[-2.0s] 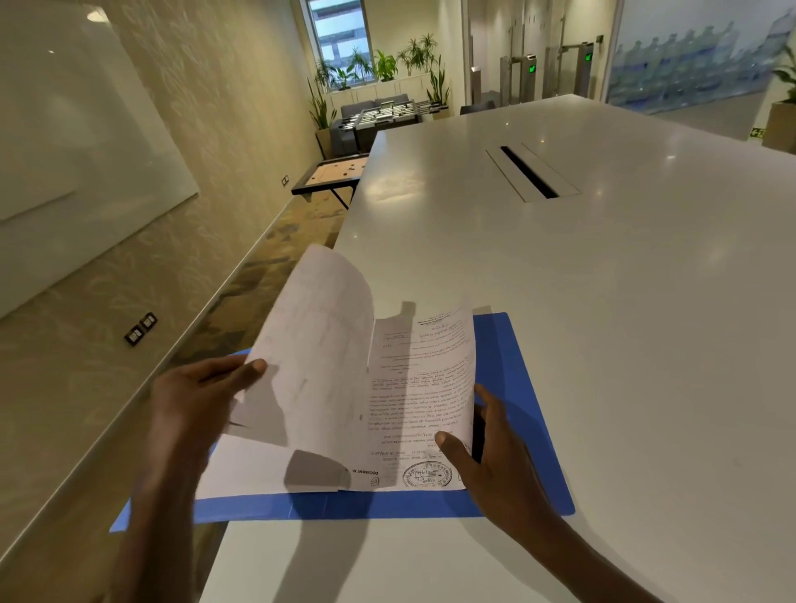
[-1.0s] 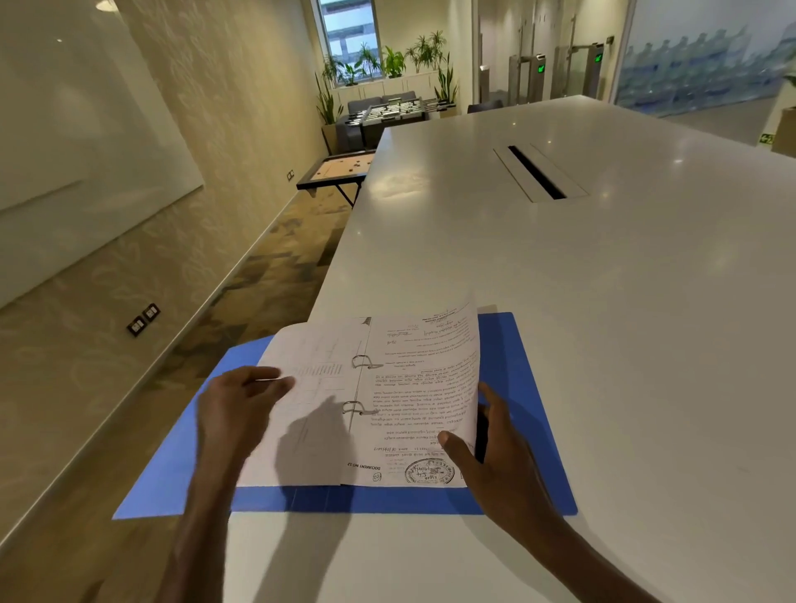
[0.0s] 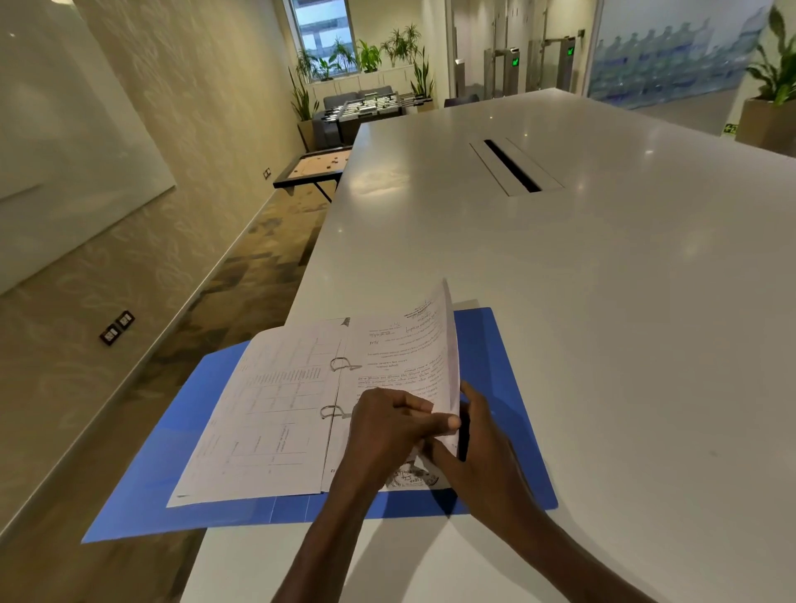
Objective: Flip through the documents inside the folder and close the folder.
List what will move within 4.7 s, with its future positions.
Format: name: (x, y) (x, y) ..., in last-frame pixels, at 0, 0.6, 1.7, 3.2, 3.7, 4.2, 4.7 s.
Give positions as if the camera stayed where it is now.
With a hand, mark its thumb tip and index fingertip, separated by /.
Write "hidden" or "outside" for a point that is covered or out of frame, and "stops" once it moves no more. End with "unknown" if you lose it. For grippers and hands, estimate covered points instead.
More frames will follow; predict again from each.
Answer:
stack of white paper documents: (342, 403) (349, 396) (337, 402) (325, 406) (286, 382) (263, 408) (279, 409)
left hand: (456, 424)/(435, 420) (330, 356)/(334, 363) (215, 418)/(196, 421) (448, 405)/(426, 406) (250, 371)/(257, 369) (182, 429)/(170, 435) (261, 419)/(191, 438)
right hand: (419, 433)/(453, 377) (440, 413)/(461, 371) (433, 422)/(458, 374) (398, 458)/(465, 369) (439, 412)/(466, 373) (434, 418)/(459, 378) (434, 420)/(459, 381)

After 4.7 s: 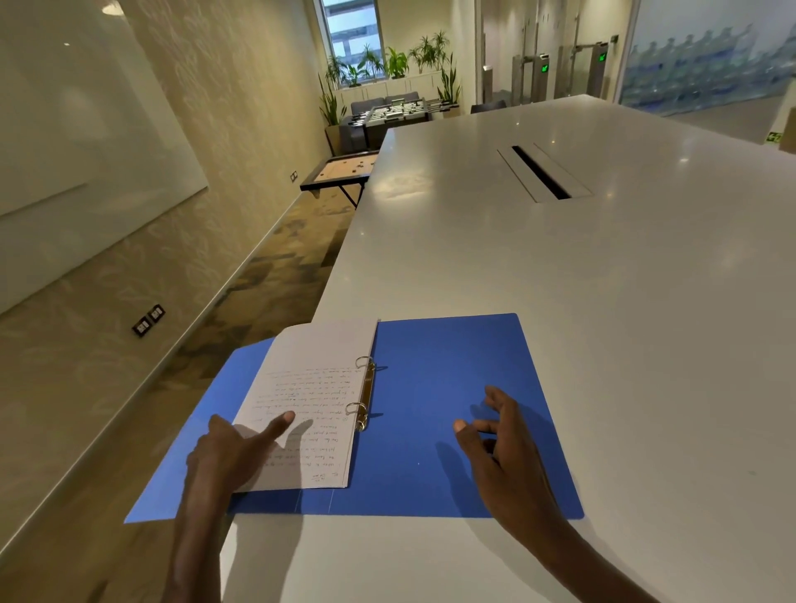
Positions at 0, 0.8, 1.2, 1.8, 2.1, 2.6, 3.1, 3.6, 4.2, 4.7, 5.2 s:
blue ring binder: (367, 416) (367, 416) (367, 416) (367, 416) (367, 416) (367, 416) (367, 416) (367, 416) (349, 429) (329, 448) (402, 480)
stack of white paper documents: (305, 404) (308, 401) (296, 405) (331, 357) (401, 380) (416, 395) (434, 397) (430, 403) stops
left hand: (289, 412)/(221, 427) (293, 422)/(243, 440) (230, 401)/(229, 426) (304, 338)/(314, 363) (412, 347)/(418, 366) (458, 401)/(446, 422) (462, 415)/(446, 396) (372, 387)/(365, 386) (180, 431)/(126, 513) (84, 415)/(49, 441) (304, 353)/(325, 353)
right hand: (459, 422)/(485, 385) (460, 424)/(483, 387) (458, 424)/(479, 388) (452, 421)/(478, 389) (482, 413)/(487, 386) (505, 403)/(498, 384) (477, 423)/(512, 387) (464, 443)/(499, 403) (450, 453)/(499, 398) (448, 449)/(500, 398) (476, 411)/(501, 395)

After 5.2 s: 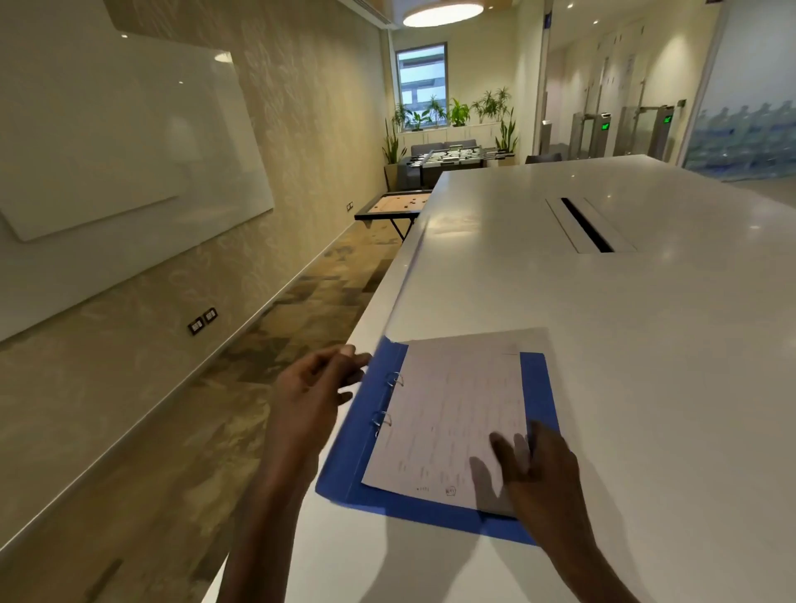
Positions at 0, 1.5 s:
blue ring binder: (417, 416) (464, 423)
left hand: (346, 353)/(363, 357) (435, 428)/(424, 408)
right hand: (490, 434)/(516, 425) (508, 455)/(530, 428)

